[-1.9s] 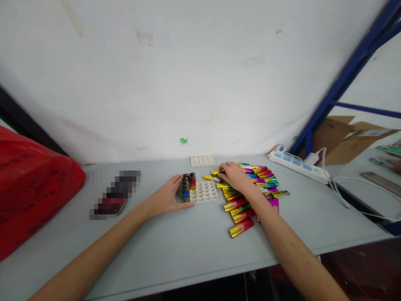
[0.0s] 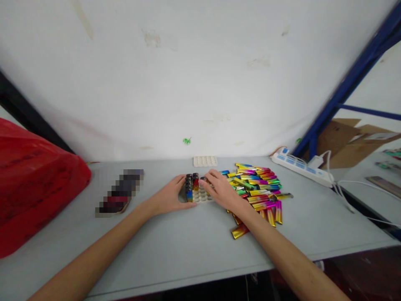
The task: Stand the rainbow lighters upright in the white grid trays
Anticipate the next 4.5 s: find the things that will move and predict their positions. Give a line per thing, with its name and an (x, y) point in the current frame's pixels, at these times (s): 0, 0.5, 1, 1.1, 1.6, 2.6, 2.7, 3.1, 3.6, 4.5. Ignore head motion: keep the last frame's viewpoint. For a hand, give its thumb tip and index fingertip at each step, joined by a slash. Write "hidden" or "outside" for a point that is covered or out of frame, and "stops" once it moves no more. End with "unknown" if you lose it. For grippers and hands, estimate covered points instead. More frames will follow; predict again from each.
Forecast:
rainbow lighter: (204, 180) (201, 183) (197, 183) (196, 184) (198, 185) (198, 185) (198, 185) (198, 185) (198, 185) hidden
blue and gold lighter: (224, 173) (224, 173) (224, 173) (224, 173) (221, 173) (227, 162) (228, 162) (221, 174) (210, 173) (198, 186)
right hand: (199, 179)/(203, 187) (193, 187)/(197, 188) (192, 189)/(195, 186) (193, 190)/(197, 188) (224, 173)/(221, 169) (219, 158)/(220, 164) (219, 158)/(220, 165) (217, 159)/(221, 181) (207, 167)/(205, 180) (195, 187)/(200, 188)

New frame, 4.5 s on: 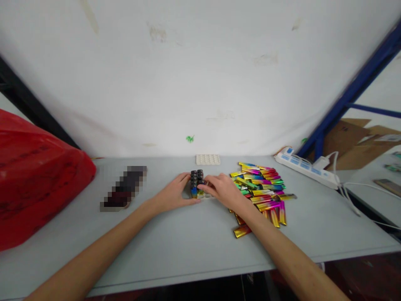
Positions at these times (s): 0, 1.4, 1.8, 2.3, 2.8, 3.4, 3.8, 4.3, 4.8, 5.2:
silver and gold lighter: hidden (222, 169) (216, 171) (213, 178) (206, 178) (199, 187) (199, 191) stops
green and gold lighter: hidden hidden hidden hidden hidden hidden hidden (224, 180) (228, 168) (226, 170)
right hand: (197, 185)/(202, 186) (222, 157)/(223, 160) (208, 162)/(212, 175) (208, 165)/(215, 185) (199, 180)/(204, 183) (191, 192)/(201, 193) (203, 177)/(212, 186) (221, 177)/(223, 179) (224, 167)/(223, 168) (216, 163)/(227, 173)

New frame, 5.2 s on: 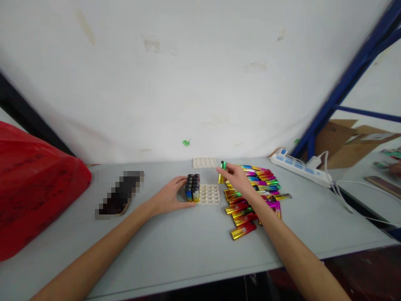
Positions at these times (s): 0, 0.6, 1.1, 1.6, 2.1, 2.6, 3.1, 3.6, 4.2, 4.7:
green and gold lighter: (222, 172) (222, 171) (220, 173) (205, 180) stops
green and gold lighter: hidden hidden hidden hidden hidden hidden (234, 178) (222, 166) (217, 174) (217, 180)
right hand: (213, 166)/(224, 176) (210, 165)/(221, 180) (208, 168)/(214, 179) (200, 179)/(211, 186) (203, 181)/(207, 183) (210, 174)/(209, 176) (233, 180)/(234, 178) (222, 160)/(228, 164) (213, 171)/(213, 169) (209, 167)/(214, 182)

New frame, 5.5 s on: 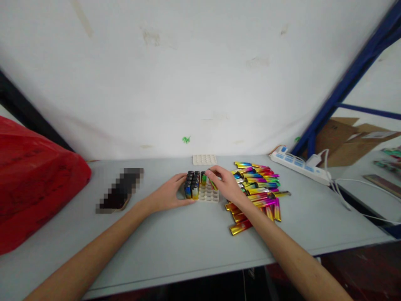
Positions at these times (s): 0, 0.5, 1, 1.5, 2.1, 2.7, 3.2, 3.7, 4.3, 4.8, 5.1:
green and gold lighter: (211, 179) (204, 182) (205, 182) (209, 168) (209, 168) (209, 168) (209, 168) (209, 168) (209, 168) hidden hidden
blue and gold lighter: (243, 164) (243, 164) (243, 164) (243, 164) (238, 165) (234, 163) (227, 158) (230, 162) (221, 168) (209, 176) (205, 178)
left hand: (194, 203)/(194, 179) (194, 203)/(194, 179) (193, 202)/(193, 179) (190, 203)/(192, 180) (190, 201)/(188, 183) (192, 199)/(191, 180) (201, 193)/(197, 174) stops
right hand: (203, 170)/(205, 178) (198, 180)/(202, 180) (199, 184)/(206, 185) (223, 169)/(221, 172) (236, 169)/(231, 168) (236, 165)/(232, 164) (222, 153)/(224, 164) (220, 156)/(228, 172) (213, 166)/(218, 175) (202, 181)/(208, 181) (214, 172)/(217, 174)

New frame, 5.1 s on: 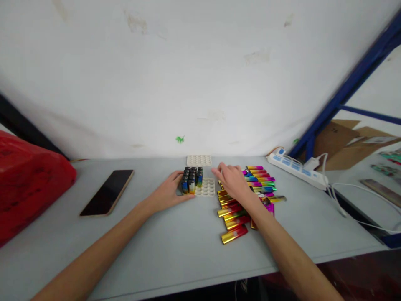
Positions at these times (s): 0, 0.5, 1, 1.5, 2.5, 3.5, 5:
magenta and gold lighter: (254, 168) (256, 168) (254, 161) (230, 166) (219, 175) (200, 182) (200, 182)
right hand: (209, 173)/(213, 175) (259, 166)/(253, 160) (251, 161)/(248, 162) (222, 157)/(225, 168) (206, 169)/(212, 181) (195, 189)/(203, 188) (268, 164)/(264, 169)

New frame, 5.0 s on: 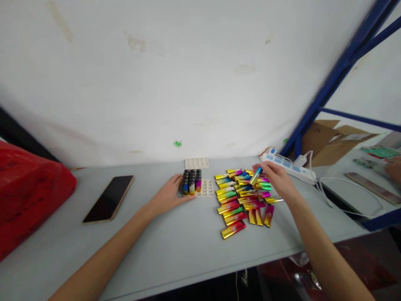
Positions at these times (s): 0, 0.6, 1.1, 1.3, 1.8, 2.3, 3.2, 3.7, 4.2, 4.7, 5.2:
blue and gold lighter: (256, 175) (213, 176) (214, 177) (213, 180) (209, 179) (199, 187) stops
red and gold lighter: hidden (255, 171) (255, 171) (255, 171) (255, 171) (255, 171) (255, 171) (255, 171) (254, 169) (242, 160) (231, 171)
right hand: (260, 163)/(257, 168) (204, 166)/(210, 174) (200, 172)/(210, 183) (203, 177)/(211, 185) (198, 178)/(200, 182) (192, 189)/(196, 187) (212, 170)/(214, 177) (248, 167)/(251, 169) (252, 162)/(252, 171) (233, 153)/(236, 162) (220, 160)/(219, 173)

